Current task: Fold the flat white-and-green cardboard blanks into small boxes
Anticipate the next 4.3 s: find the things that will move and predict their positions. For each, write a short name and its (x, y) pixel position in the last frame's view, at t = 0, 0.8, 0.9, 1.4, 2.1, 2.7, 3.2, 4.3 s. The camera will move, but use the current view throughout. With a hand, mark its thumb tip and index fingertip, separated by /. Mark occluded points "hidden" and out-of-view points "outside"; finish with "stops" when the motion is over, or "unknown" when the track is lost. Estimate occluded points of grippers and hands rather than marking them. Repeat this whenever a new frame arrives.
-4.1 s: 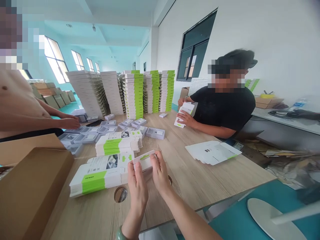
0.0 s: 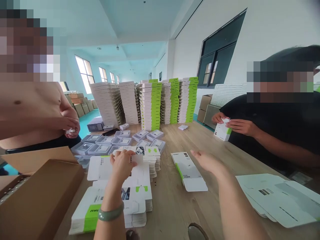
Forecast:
white-and-green cardboard box: (114, 168) (156, 173) (156, 172) (162, 179) (160, 151) (161, 150) outside outside
left hand: (135, 162)/(137, 157) (146, 142)/(149, 149) (149, 143)/(152, 149) (162, 167)/(172, 161) (163, 146)/(162, 146) (159, 142)/(153, 141) outside/(124, 196) outside
right hand: (190, 150)/(191, 153) (169, 144)/(166, 137) (168, 145)/(170, 140) (178, 140)/(179, 140) (169, 141)/(164, 144) (168, 141)/(166, 146) outside/(187, 208) unknown

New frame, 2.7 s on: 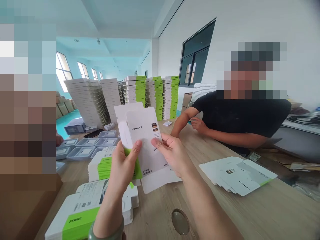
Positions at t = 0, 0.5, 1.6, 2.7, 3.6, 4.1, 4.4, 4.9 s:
white-and-green cardboard box: (143, 147) outside outside outside outside outside outside outside
left hand: (141, 139)/(136, 138) outside/(105, 197) outside outside outside unknown
right hand: (149, 137)/(148, 143) outside/(163, 196) (239, 222)/(152, 203) outside outside outside outside (194, 226)/outside

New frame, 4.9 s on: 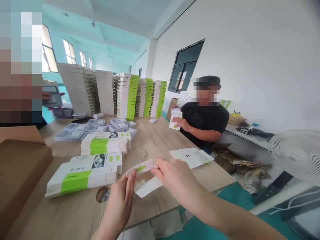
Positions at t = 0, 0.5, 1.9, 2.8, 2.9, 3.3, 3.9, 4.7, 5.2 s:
white-and-green cardboard box: (145, 181) (140, 183) (140, 172) (139, 168) (137, 168) (134, 168) (135, 173) (135, 179) (133, 178)
left hand: (136, 171)/(137, 187) (145, 170)/(144, 177) (135, 176)/(137, 162) (130, 167)/(128, 163) (129, 165)/(125, 162) (127, 163)/(127, 163) (125, 167)/(128, 167) (121, 171)/(129, 169) (118, 168)/(123, 164)
right hand: (156, 168)/(159, 178) (150, 166)/(160, 187) (144, 155)/(145, 156) (141, 154)/(140, 152) (141, 154)/(139, 154) (141, 156)/(135, 157) (143, 163)/(139, 164) (144, 166)/(139, 169) (149, 166)/(139, 163)

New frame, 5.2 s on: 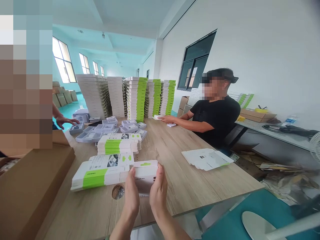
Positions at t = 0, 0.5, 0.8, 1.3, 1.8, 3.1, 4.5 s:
white-and-green cardboard box: (146, 177) (146, 177) (147, 181) (144, 182) (164, 154) (164, 149) (164, 149)
white-and-green cardboard box: (102, 169) (102, 169) (102, 169) (102, 169) (106, 169) (141, 173) (142, 169)
left hand: (131, 167)/(136, 163) (130, 161)/(132, 152) (132, 168)/(137, 162) (124, 163)/(126, 160) (110, 172)/(114, 168) (133, 170)/(142, 174) (141, 161)/(124, 148)
right hand: (161, 166)/(150, 163) (155, 160)/(153, 156) (156, 162)/(155, 161) (151, 182)/(149, 181) (163, 148)/(166, 149) (150, 145)/(154, 151) (148, 152)/(146, 142)

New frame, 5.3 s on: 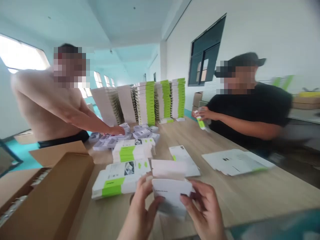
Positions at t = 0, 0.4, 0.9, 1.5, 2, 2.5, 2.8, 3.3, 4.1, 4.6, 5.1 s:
white-and-green cardboard box: (171, 190) (173, 198) (173, 202) (175, 205) (172, 207) (170, 210) (169, 210) (167, 205) (160, 202) (159, 201) (159, 198)
left hand: (157, 197)/(157, 181) (156, 205)/(162, 191) (157, 206)/(165, 194) (160, 212)/(169, 199) (151, 195)/(161, 188) (159, 183)/(168, 178) (166, 181)/(167, 197) (169, 181)/(165, 188) (163, 176)/(159, 186) (157, 179)/(164, 188) (152, 174)/(161, 175)

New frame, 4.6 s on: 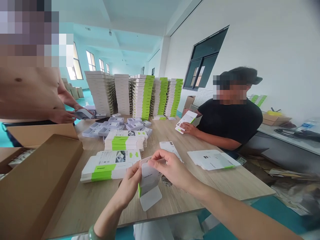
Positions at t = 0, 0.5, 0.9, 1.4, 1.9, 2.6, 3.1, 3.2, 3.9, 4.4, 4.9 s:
white-and-green cardboard box: (150, 181) (150, 179) (149, 180) (149, 180) (151, 176) (155, 177) (153, 174) (153, 175) (154, 173) (152, 175) (147, 178)
left hand: (150, 163)/(154, 172) (146, 159)/(152, 161) (146, 160)/(150, 164) (156, 160)/(152, 170) (149, 170)/(150, 160) (150, 165)/(153, 164) (145, 169)/(144, 171) (145, 168)/(142, 170) (143, 167)/(144, 167) (152, 175)/(148, 172) (148, 170)/(142, 171)
right hand: (148, 159)/(153, 165) (154, 155)/(158, 157) (159, 170)/(162, 172) (159, 162)/(162, 164) (154, 156)/(157, 157) (154, 156)/(155, 160) (159, 157)/(158, 160) (159, 157)/(159, 160) (160, 160)/(158, 161) (157, 159)/(155, 163) unknown

